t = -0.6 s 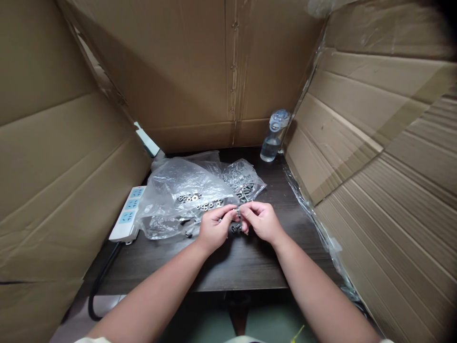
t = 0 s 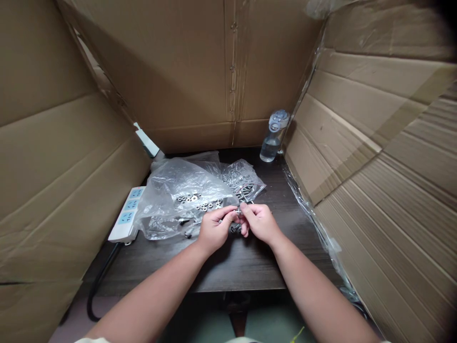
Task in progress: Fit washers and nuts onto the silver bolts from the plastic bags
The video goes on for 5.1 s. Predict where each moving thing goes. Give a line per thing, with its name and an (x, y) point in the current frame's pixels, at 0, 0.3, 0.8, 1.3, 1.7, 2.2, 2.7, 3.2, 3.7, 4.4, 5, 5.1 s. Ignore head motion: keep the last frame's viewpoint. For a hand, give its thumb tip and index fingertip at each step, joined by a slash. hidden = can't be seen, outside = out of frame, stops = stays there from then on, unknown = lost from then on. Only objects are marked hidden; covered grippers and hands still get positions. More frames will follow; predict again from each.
right hand: (242, 203)/(240, 222) (238, 214)/(238, 207) (239, 214)/(238, 206) (238, 214)/(238, 207) (242, 204)/(238, 210) (242, 204)/(239, 209) (241, 205)/(239, 213) (239, 209)/(240, 216) (239, 213)/(237, 212) (241, 205)/(239, 218) (241, 205)/(238, 217) (240, 208)/(237, 210)

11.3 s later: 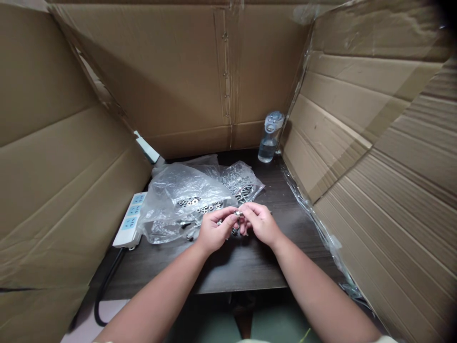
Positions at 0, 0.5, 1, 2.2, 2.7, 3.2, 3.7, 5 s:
silver bolt with washer: (238, 214) (238, 216) (237, 213) (235, 220) (236, 221) (235, 220) (239, 230) hidden
small silver nut: (241, 214) (239, 216) (240, 213) (237, 220) (238, 221) (237, 220) (241, 230) hidden
left hand: (236, 217)/(240, 212) (237, 220)/(241, 213) (236, 218)/(237, 210) (236, 220)/(232, 221) (237, 223)/(233, 224) (235, 221)/(232, 223) (238, 233)/(238, 234) (223, 207)/(224, 207)
right hand: (240, 207)/(238, 218) (238, 214)/(244, 226) (239, 210)/(244, 227) (240, 221)/(236, 218) (239, 221)/(237, 220) (240, 218)/(238, 216) (242, 230)/(239, 224) (226, 227)/(230, 228)

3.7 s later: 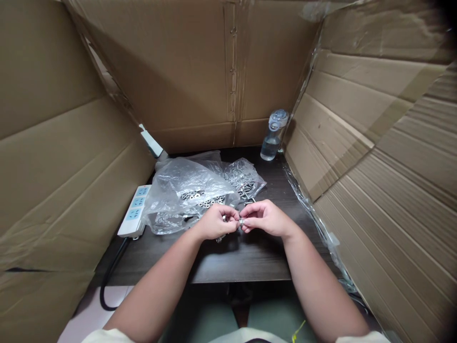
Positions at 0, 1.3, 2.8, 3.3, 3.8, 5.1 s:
silver bolt: hidden (217, 218) (234, 256) (222, 247) (219, 222) (234, 216)
left hand: (239, 226)/(239, 227) (225, 200)/(226, 200) (230, 249)/(233, 252) (215, 241)/(224, 244) (213, 218)/(222, 222) (229, 216)/(229, 223)
right hand: (244, 223)/(240, 218) (228, 219)/(232, 221) (221, 217)/(215, 220) (207, 202)/(210, 205) (208, 201)/(208, 200) (240, 205)/(237, 205)

